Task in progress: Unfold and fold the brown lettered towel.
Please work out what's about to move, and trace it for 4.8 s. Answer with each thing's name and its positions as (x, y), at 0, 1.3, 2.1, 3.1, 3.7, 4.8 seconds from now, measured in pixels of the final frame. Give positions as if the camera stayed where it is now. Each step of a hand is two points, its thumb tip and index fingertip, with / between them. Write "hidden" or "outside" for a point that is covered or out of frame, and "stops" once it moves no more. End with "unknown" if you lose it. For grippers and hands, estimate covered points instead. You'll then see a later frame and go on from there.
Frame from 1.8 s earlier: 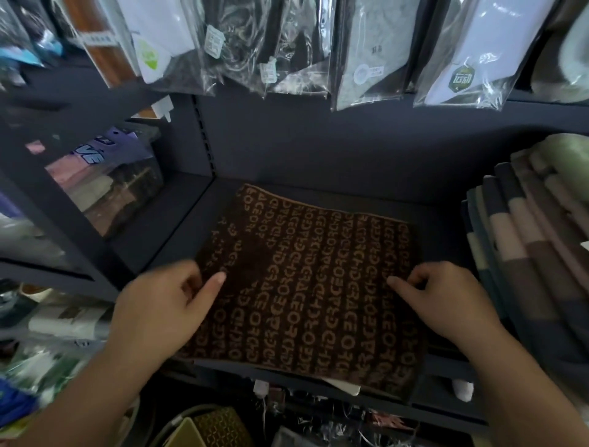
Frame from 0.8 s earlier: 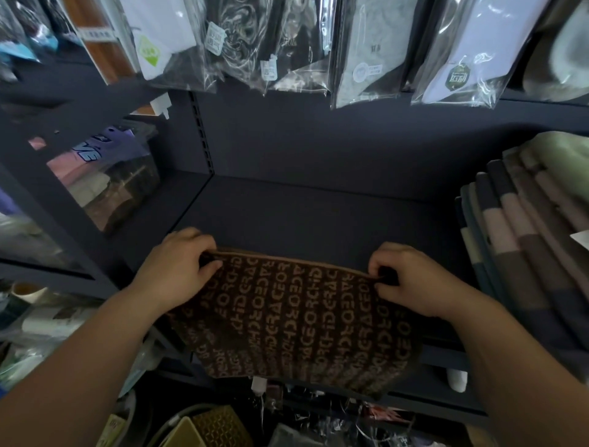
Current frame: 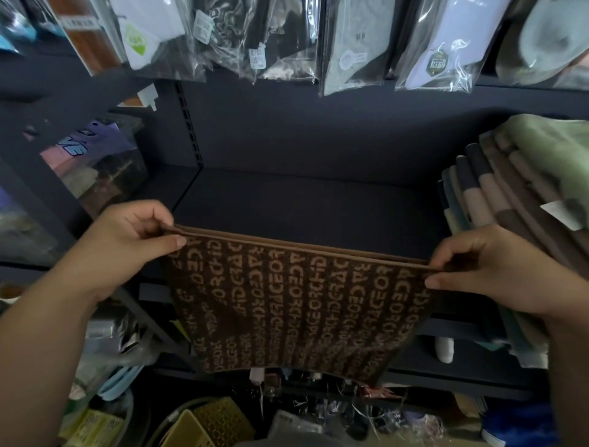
brown lettered towel: (296, 304) (324, 209) (324, 221) (322, 253) (315, 251) (295, 260)
left hand: (194, 243)/(180, 232) (235, 193)/(237, 186) (231, 232)/(236, 227) (279, 228)/(263, 208) (297, 266)/(276, 213) (240, 239)/(222, 229)
right hand: (428, 286)/(431, 281) (411, 198)/(416, 192) (407, 261)/(417, 256) (366, 189)/(376, 200) (356, 238)/(349, 199) (341, 253)/(345, 245)

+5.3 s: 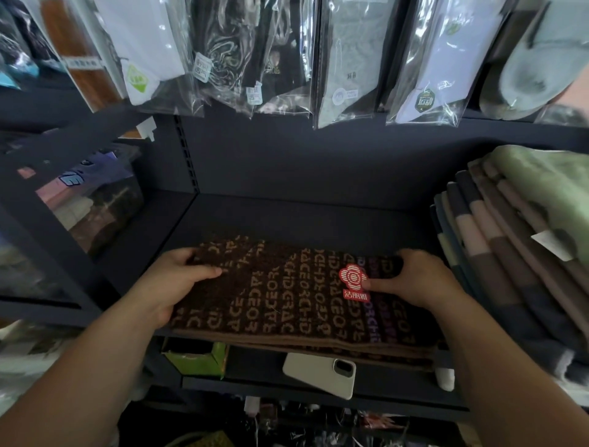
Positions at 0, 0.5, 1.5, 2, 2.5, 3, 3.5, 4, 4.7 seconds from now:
brown lettered towel: (299, 295) (311, 292) outside outside outside outside outside outside (545, 254)
stack of folded green and striped towels: (523, 253) (523, 253) (523, 253) (523, 253) (523, 253) (523, 253) (523, 253) outside outside
left hand: (223, 271)/(222, 257) (228, 248)/(228, 242) (579, 156)/(572, 142) (562, 157)/(520, 179) (530, 132)/(539, 129) (537, 139)/(500, 151) (547, 225)/(536, 208) (470, 232)/(447, 231) (493, 258)/(455, 253)
right hand: (355, 287)/(386, 262) (386, 282)/(407, 267) outside outside outside outside outside outside outside

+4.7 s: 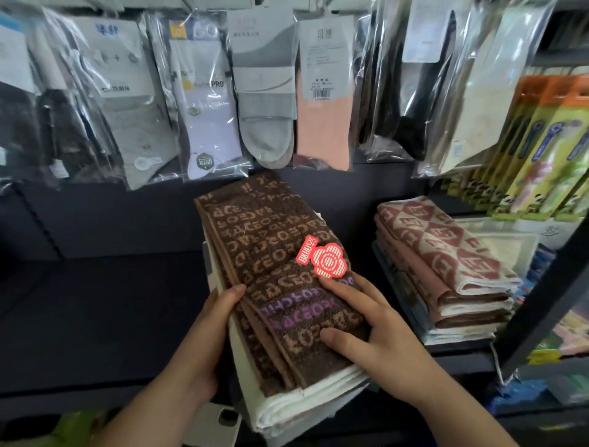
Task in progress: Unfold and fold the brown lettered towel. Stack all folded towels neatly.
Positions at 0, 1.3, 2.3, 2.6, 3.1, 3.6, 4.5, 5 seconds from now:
brown lettered towel: (281, 272) (157, 220) (163, 224) (162, 222) (141, 222) (90, 226) (150, 217) (208, 227)
stack of folded green and striped towels: (281, 378) (155, 276) (91, 301) stops
left hand: (246, 282)/(254, 281) (139, 291)/(109, 294) (88, 237)/(92, 216) (89, 209)/(91, 212) (46, 202)/(55, 208) (29, 207)/(39, 207) (78, 246)/(65, 170) (195, 189)/(197, 189)
right hand: (323, 341)/(320, 278) (221, 295)/(242, 241) (239, 245)/(259, 229) (241, 248)/(260, 226) (239, 240)/(263, 209) (76, 268)/(129, 198) (181, 213)/(155, 187) (200, 269)/(224, 139)

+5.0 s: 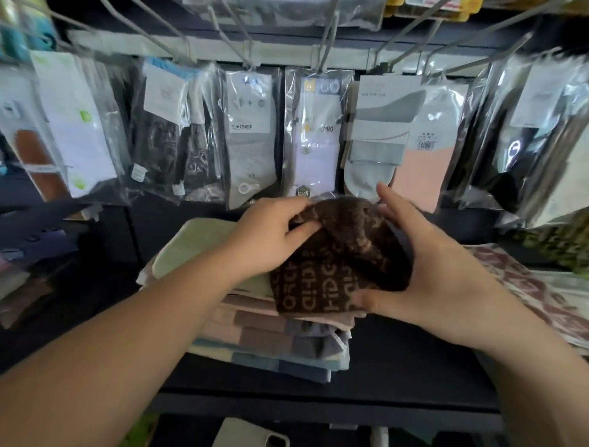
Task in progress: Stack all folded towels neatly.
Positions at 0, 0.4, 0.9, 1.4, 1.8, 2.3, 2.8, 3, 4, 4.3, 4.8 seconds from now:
brown lettered towel: (336, 258) (352, 275) (310, 165) (284, 259) (278, 267) (280, 272) (277, 263) (278, 235) (243, 257) (218, 254) (208, 244)
stack of folded green and striped towels: (253, 309) (253, 309) (253, 309) (253, 309) (253, 309) (253, 309) (253, 309) (253, 309) (207, 323) (170, 317) (162, 298)
left hand: (316, 221)/(314, 221) (312, 264)/(302, 248) (231, 141)/(228, 130) (188, 259)/(200, 208) (184, 295)/(173, 239) (171, 275)/(173, 271) (181, 232)/(187, 240) (186, 223)/(193, 216) (149, 262)/(156, 258) (147, 236)/(145, 248) (73, 266)/(111, 270)
right hand: (352, 299)/(370, 186) (392, 224)/(383, 212) (406, 139)/(400, 121) (365, 304)/(360, 280) (369, 298)/(370, 262) (362, 260)/(372, 241) (363, 246)/(355, 237) (361, 238)/(353, 229) (328, 273)/(326, 253) (287, 264)/(296, 249) (304, 259)/(302, 258)

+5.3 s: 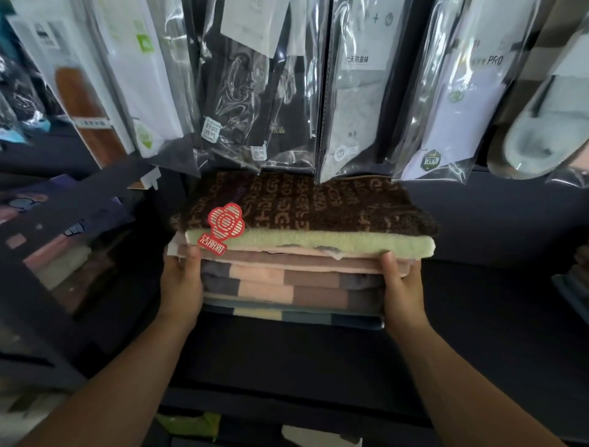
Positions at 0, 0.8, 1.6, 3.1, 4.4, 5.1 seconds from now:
brown lettered towel: (304, 205) (304, 203) (308, 201) (303, 202) (299, 209) (291, 207)
left hand: (194, 241)/(186, 230) (264, 278)/(209, 243) (259, 264)/(207, 240) (198, 217)/(192, 220) (203, 203)/(191, 225) (187, 193)/(178, 182)
right hand: (379, 248)/(393, 231) (340, 280)/(394, 243) (346, 263)/(417, 239) (429, 216)/(421, 232) (441, 210)/(424, 244) (418, 214)/(418, 213)

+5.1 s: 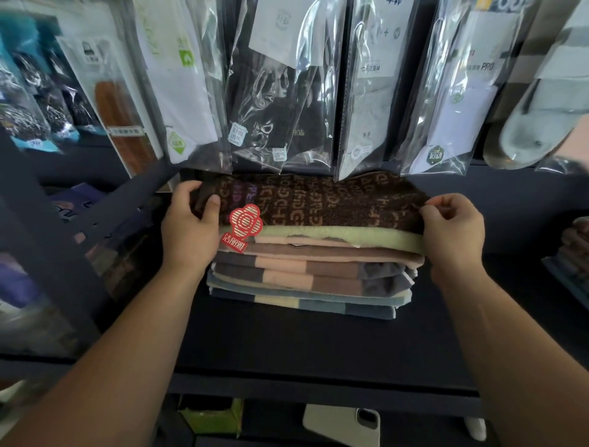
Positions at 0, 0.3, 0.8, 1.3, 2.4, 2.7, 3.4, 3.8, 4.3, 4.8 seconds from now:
brown lettered towel: (313, 202) (317, 201) (318, 203) (318, 201) (328, 205) stops
left hand: (214, 194)/(204, 184) (253, 245)/(227, 221) (276, 270)/(221, 233) (261, 291)/(234, 265) (337, 309)/(338, 273) (367, 310)/(373, 252) (373, 289)/(371, 248) (374, 289)/(373, 259) (354, 269)/(358, 222) (325, 256)/(325, 239)
right hand: (426, 203)/(426, 202) (372, 244)/(419, 219) (378, 236)/(426, 217) (354, 294)/(396, 258) (389, 260)/(399, 270) (411, 280)/(405, 297) (432, 246)/(428, 239) (429, 254)/(416, 261) (415, 218)/(429, 221) (421, 232)/(443, 228)

